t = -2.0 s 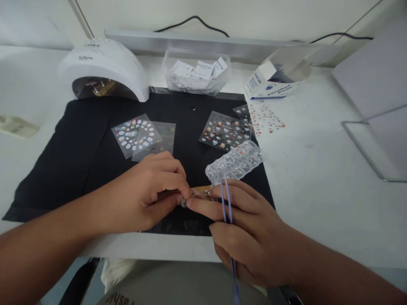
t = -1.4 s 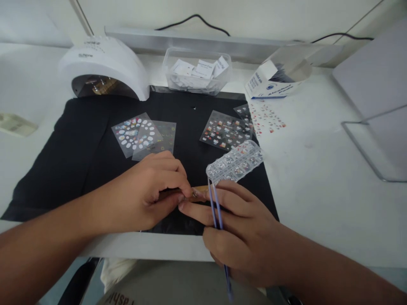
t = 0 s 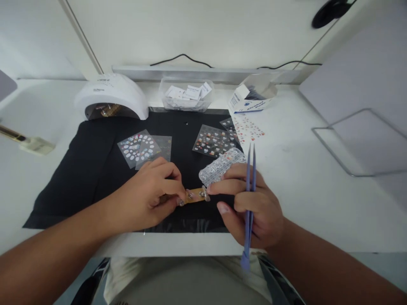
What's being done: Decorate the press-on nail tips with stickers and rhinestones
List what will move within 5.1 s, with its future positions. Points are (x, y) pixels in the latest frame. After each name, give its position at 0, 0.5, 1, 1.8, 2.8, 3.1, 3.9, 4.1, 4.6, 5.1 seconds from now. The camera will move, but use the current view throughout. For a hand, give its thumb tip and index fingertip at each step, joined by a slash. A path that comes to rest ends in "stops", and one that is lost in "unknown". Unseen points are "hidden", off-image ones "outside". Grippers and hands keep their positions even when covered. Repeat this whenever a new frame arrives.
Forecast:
purple tweezers: (249, 206) (248, 203) (248, 205) (257, 195) (310, 198) (350, 166) (247, 140) (249, 140) (245, 143) hidden
clear sheet of neon stickers: (156, 152) (156, 152) (156, 152) (156, 152) (156, 152) (156, 152) (156, 152) (156, 152) (166, 142) (205, 104)
sheet of white oval stickers: (139, 148) (139, 148) (139, 148) (139, 148) (139, 148) (139, 148) (139, 148) (139, 148) (154, 143) (155, 143)
left hand: (176, 193)/(184, 203) (168, 198)/(180, 207) (169, 199)/(181, 205) (170, 201)/(179, 204) (143, 154)/(148, 146) (101, 183)/(112, 160) (162, 164)/(149, 138) (161, 162)/(151, 137) (158, 147)/(156, 136) (177, 135)/(156, 109)
right hand: (222, 201)/(240, 220) (222, 198)/(239, 216) (222, 200)/(238, 217) (227, 188)/(237, 197) (351, 214)/(291, 162) unknown

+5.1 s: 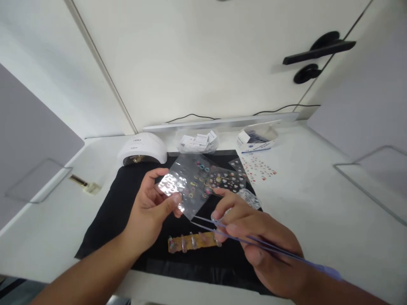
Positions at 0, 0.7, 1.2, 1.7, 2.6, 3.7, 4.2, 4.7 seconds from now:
purple tweezers: (264, 245) (244, 230) (243, 242) (245, 243) (242, 239) (241, 245) (232, 240) (230, 239)
clear sheet of neon stickers: (189, 184) (192, 200) (190, 211) (193, 217) (184, 212) (185, 213) (184, 216) (185, 212)
left hand: (179, 191)/(166, 171) (184, 226)/(175, 190) (180, 218)/(185, 208) (182, 226)/(182, 203) (175, 210)/(183, 203) (182, 223)/(187, 208) (184, 227)/(189, 218) (181, 223)/(187, 211)
right hand: (246, 252)/(222, 236) (234, 233)/(214, 220) (233, 251)/(209, 235) (231, 244)/(208, 231) (232, 245)/(211, 235) (236, 253)/(214, 242) (228, 250)/(207, 237) (225, 246)/(204, 238)

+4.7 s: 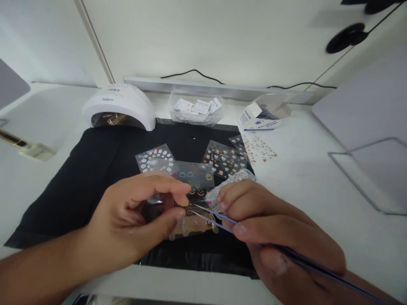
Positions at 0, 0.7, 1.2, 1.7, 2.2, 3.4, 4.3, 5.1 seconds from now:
purple tweezers: (283, 251) (286, 247) (297, 240) (304, 248) (285, 266) (285, 254) (308, 271) (309, 274)
clear sheet of neon stickers: (191, 195) (187, 192) (190, 193) (195, 194) (194, 191) (195, 184) (205, 181) (205, 185)
left hand: (179, 208)/(197, 194) (180, 201)/(192, 196) (180, 204)/(190, 206) (178, 206)/(192, 211) (183, 209)/(195, 196) (186, 221)/(195, 188) (182, 214)/(193, 181) (188, 223)/(192, 217)
right hand: (263, 256)/(230, 243) (251, 242)/(227, 235) (265, 236)/(237, 231) (268, 246)/(235, 243) (285, 287)/(240, 280) (279, 259)/(238, 246) (272, 262)/(233, 257) (278, 276)/(242, 266)

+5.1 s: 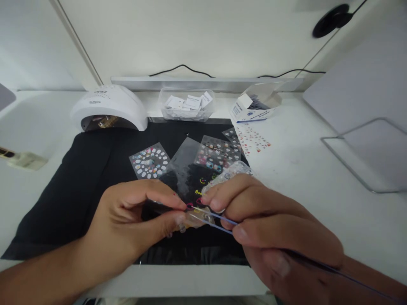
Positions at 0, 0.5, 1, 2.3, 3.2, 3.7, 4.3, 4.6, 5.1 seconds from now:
purple tweezers: (293, 255) (283, 262) (280, 256) (286, 241) (285, 216) (238, 188) (217, 181) (223, 176) (216, 169)
clear sheet of neon stickers: (193, 179) (193, 187) (193, 185) (190, 184) (183, 173) (169, 161) stops
left hand: (181, 218)/(184, 211) (183, 221)/(201, 200) (185, 219)/(198, 219) (180, 216)/(195, 211) (174, 196)/(178, 186) (151, 176)/(160, 164) (178, 226)/(170, 224) (177, 229)/(179, 211) (177, 218)/(190, 205)
right hand: (264, 260)/(229, 254) (267, 265)/(234, 274) (250, 254)/(234, 270) (257, 232)/(235, 243) (243, 212)/(253, 210) (206, 198)/(220, 187) (193, 194)/(203, 184) (201, 189)/(211, 175) (194, 190)/(203, 178)

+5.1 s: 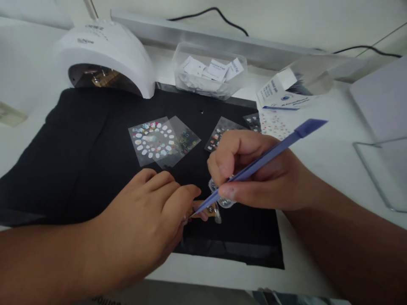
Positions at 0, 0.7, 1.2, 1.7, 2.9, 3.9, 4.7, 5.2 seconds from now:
purple tweezers: (258, 166) (253, 163) (242, 159) (237, 157) (238, 158) (241, 163) (241, 160) (239, 158)
left hand: (180, 209)/(198, 198) (180, 219)/(196, 194) (177, 215)/(174, 217) stops
right hand: (215, 189)/(234, 175) (208, 185)/(232, 180) (200, 182)/(220, 174) (197, 183)/(213, 173) (200, 186)/(213, 173) (201, 194)/(207, 181) (202, 184)/(213, 178) (201, 183)/(212, 175)

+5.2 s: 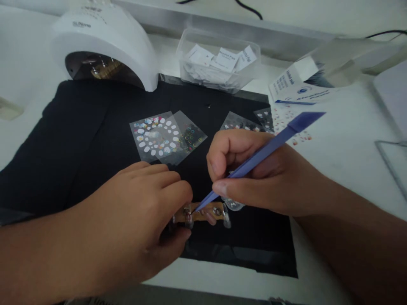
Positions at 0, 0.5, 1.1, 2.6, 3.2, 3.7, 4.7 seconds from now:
clear sheet of neon stickers: (183, 136) (183, 136) (183, 136) (183, 136) (185, 130) (198, 119) hidden
sheet of white oval stickers: (156, 136) (156, 136) (156, 136) (156, 136) (174, 130) (170, 144) (181, 137)
left hand: (181, 215)/(177, 221) (181, 216)/(177, 220) (182, 219)/(178, 219) (159, 131)/(154, 102) (162, 137)/(163, 121) (172, 131)/(172, 119) (185, 168)/(162, 77)

